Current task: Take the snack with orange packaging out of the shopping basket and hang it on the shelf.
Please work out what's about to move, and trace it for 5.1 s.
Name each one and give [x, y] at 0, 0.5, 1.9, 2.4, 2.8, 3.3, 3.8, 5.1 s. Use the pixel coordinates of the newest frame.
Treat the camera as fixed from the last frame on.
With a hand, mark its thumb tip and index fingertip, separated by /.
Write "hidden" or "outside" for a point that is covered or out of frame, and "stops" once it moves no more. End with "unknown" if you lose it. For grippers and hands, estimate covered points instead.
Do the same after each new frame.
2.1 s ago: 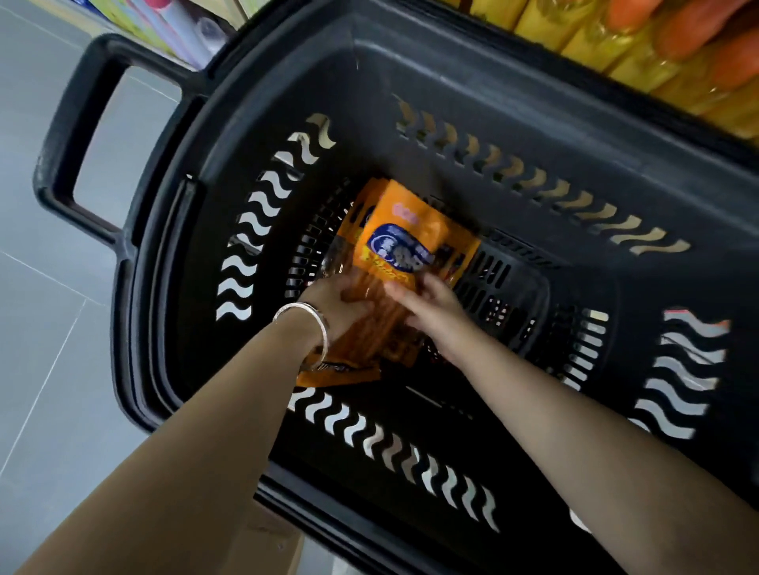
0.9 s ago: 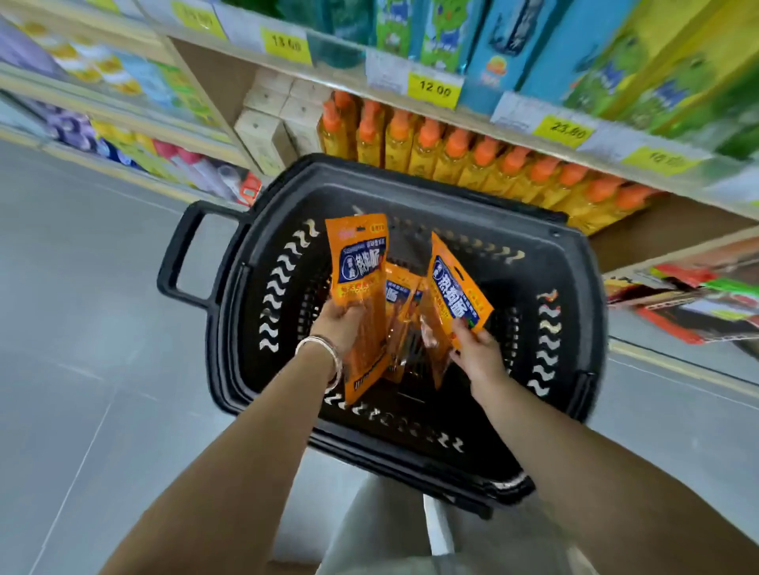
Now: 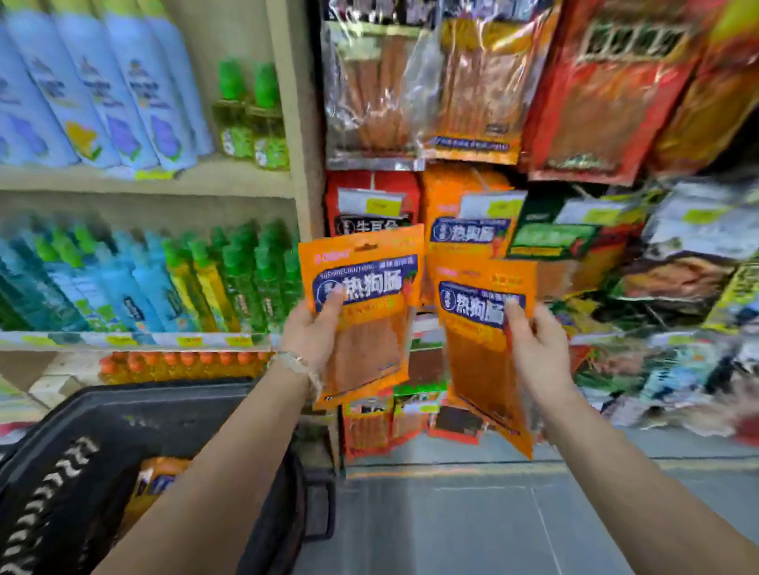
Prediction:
orange hot-dog snack packet: [364, 314] [428, 156] [495, 105] [517, 65] [500, 64] [487, 66] [488, 73] [488, 73]
orange hot-dog snack packet: [486, 350] [563, 155] [561, 106] hidden hidden hidden hidden hidden
left hand: [341, 285]/[346, 294] [409, 91]/[407, 118] [485, 27]/[468, 16] outside [488, 80]/outside [465, 140]/[469, 71] [460, 184]/[462, 163] outside
right hand: [507, 299]/[495, 317] [625, 65]/[620, 99] outside/[554, 7] outside [553, 15]/outside [486, 132]/[517, 63] [508, 166]/[512, 144] [172, 521]/[167, 530]

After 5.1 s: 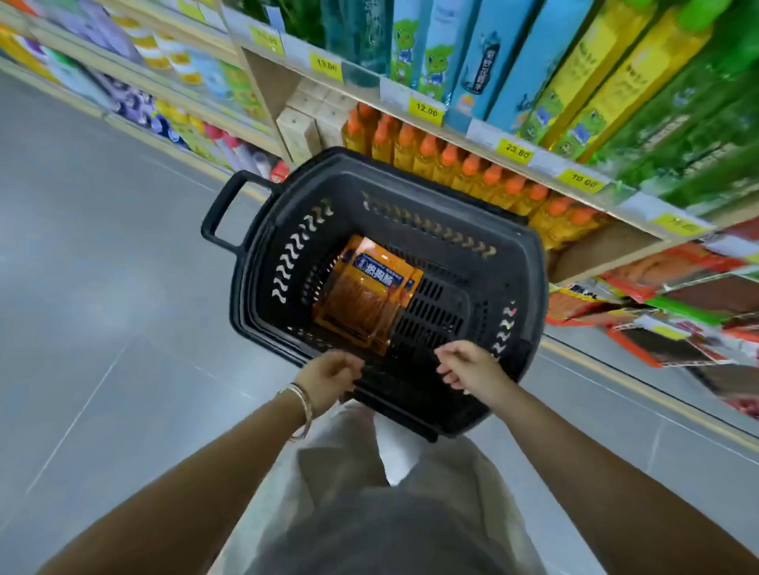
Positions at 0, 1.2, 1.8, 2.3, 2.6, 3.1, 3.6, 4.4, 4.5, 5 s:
orange hot-dog snack packet: [364, 293] [383, 292] [329, 290] [329, 289] [346, 263] [490, 302] outside hidden hidden hidden
orange hot-dog snack packet: hidden [351, 264] [371, 285] [393, 287] [420, 296] [601, 339] outside hidden hidden hidden
left hand: [351, 370]/[363, 369] [338, 292]/[334, 293] [324, 288]/[311, 284] [323, 287]/[309, 283] [338, 280]/[334, 271] [478, 277]/[472, 276] outside unknown
right hand: [439, 350]/[435, 355] [384, 305]/[394, 309] [384, 293]/[393, 299] [398, 296]/[403, 298] [423, 311]/[432, 301] [642, 365]/[633, 339] outside unknown

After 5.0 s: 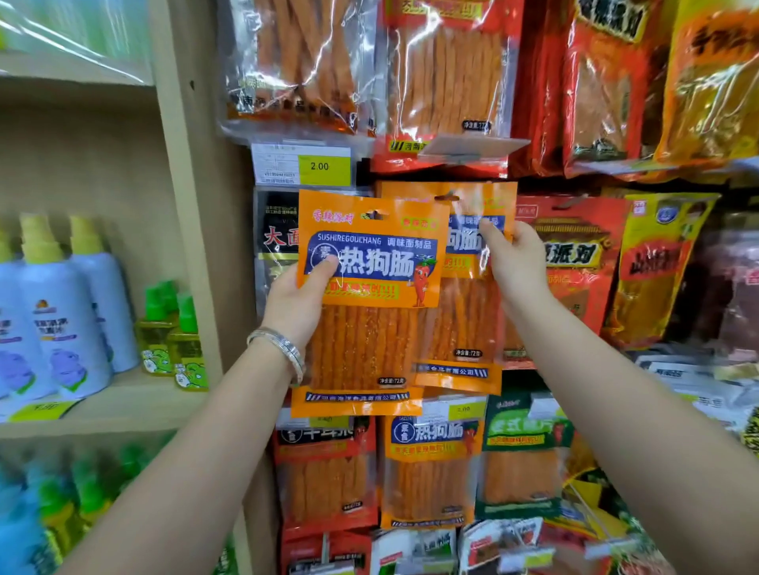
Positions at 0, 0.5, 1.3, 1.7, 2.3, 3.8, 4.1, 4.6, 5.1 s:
orange hot-dog snack packet: [365, 302] [420, 300] [453, 284] [435, 281] [434, 278] hidden hidden hidden hidden
orange hot-dog snack packet: [465, 288] [482, 284] [392, 346] hidden hidden hidden hidden hidden hidden
left hand: [332, 253]/[336, 264] [394, 250]/[402, 259] [430, 220]/[412, 146] [430, 301]/[428, 254] [419, 340]/[427, 305] outside outside outside outside
right hand: [483, 222]/[483, 230] [507, 213]/[484, 249] [491, 196]/[509, 226] [470, 257]/[492, 223] [436, 333]/[469, 269] outside outside outside outside

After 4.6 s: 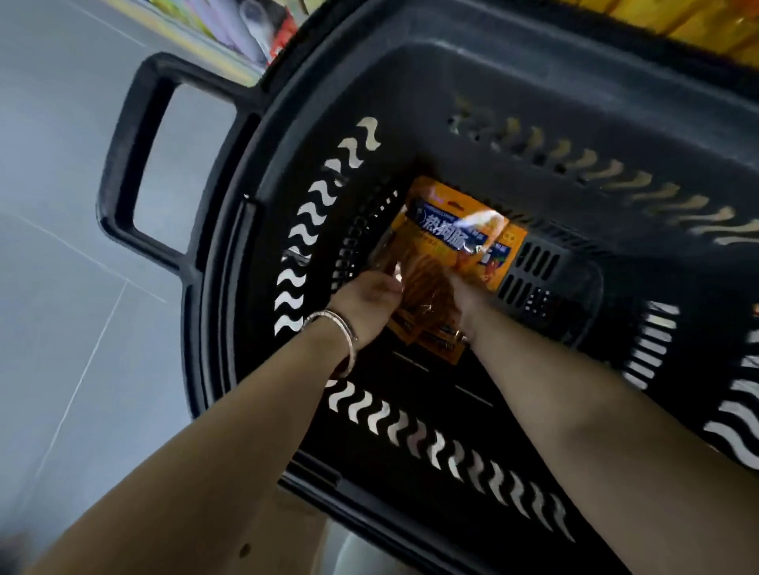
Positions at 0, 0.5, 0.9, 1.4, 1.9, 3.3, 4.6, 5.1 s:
orange hot-dog snack packet: [433, 258] [454, 295] [385, 308] [390, 301] [520, 361] hidden hidden hidden
orange hot-dog snack packet: [484, 275] [471, 274] [462, 272] [464, 271] [671, 386] hidden hidden hidden
left hand: [394, 297]/[400, 290] [406, 274]/[391, 273] [373, 285]/[370, 284] [387, 286]/[387, 281] [469, 392]/[436, 381] unknown
right hand: [441, 264]/[451, 276] [488, 300]/[474, 294] [490, 286]/[493, 289] [483, 289]/[493, 290] [686, 434]/[647, 427] unknown

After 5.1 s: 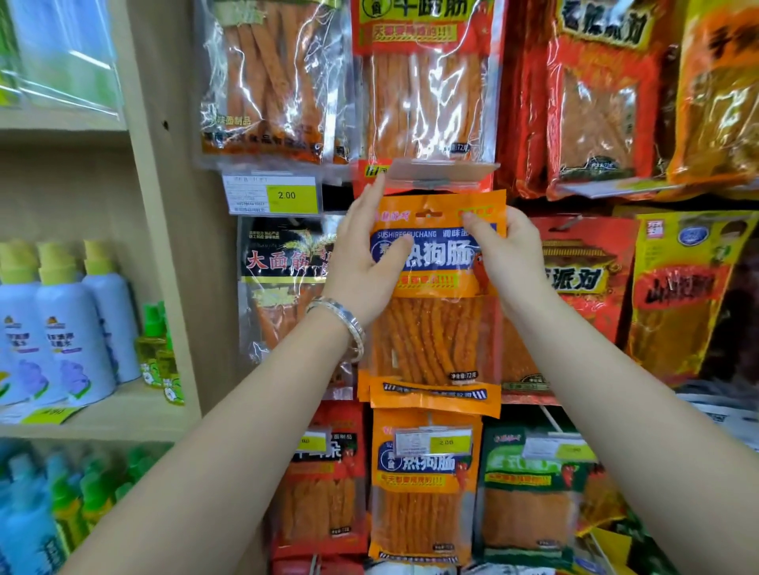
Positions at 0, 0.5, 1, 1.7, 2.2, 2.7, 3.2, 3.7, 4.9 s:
red spicy snack packet: [569, 306] [569, 306] [569, 306] [569, 306] [569, 306] [569, 306] [583, 315] [577, 316] [554, 313]
left hand: [405, 233]/[379, 170] [385, 284]/[344, 234] [403, 350]/[378, 261] [413, 368]/[381, 278] [428, 381]/[400, 315] [520, 332]/[513, 288] [503, 308]/[478, 270] [508, 291]/[473, 257] [631, 323]/[634, 298]
right hand: [464, 213]/[463, 220] [471, 268]/[503, 237] [427, 335]/[496, 251] [429, 349]/[469, 267] [463, 364]/[476, 325] [607, 295]/[634, 278] [598, 245]/[605, 256] [618, 250]/[599, 246] [704, 296]/[727, 270]

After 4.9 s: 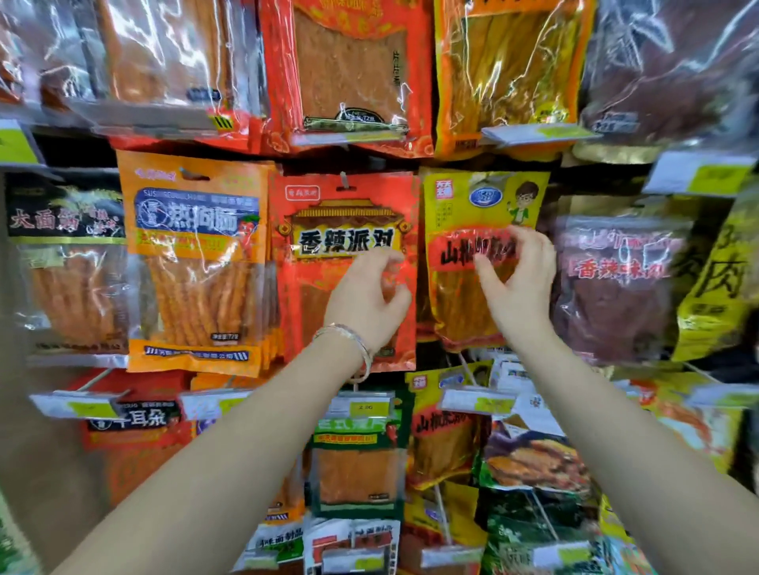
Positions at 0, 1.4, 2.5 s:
left hand: [399, 282]/[406, 257] [430, 315]/[416, 286] [430, 328]/[424, 322]
right hand: [479, 255]/[505, 231] [516, 262]/[534, 246] [519, 308]/[546, 283]

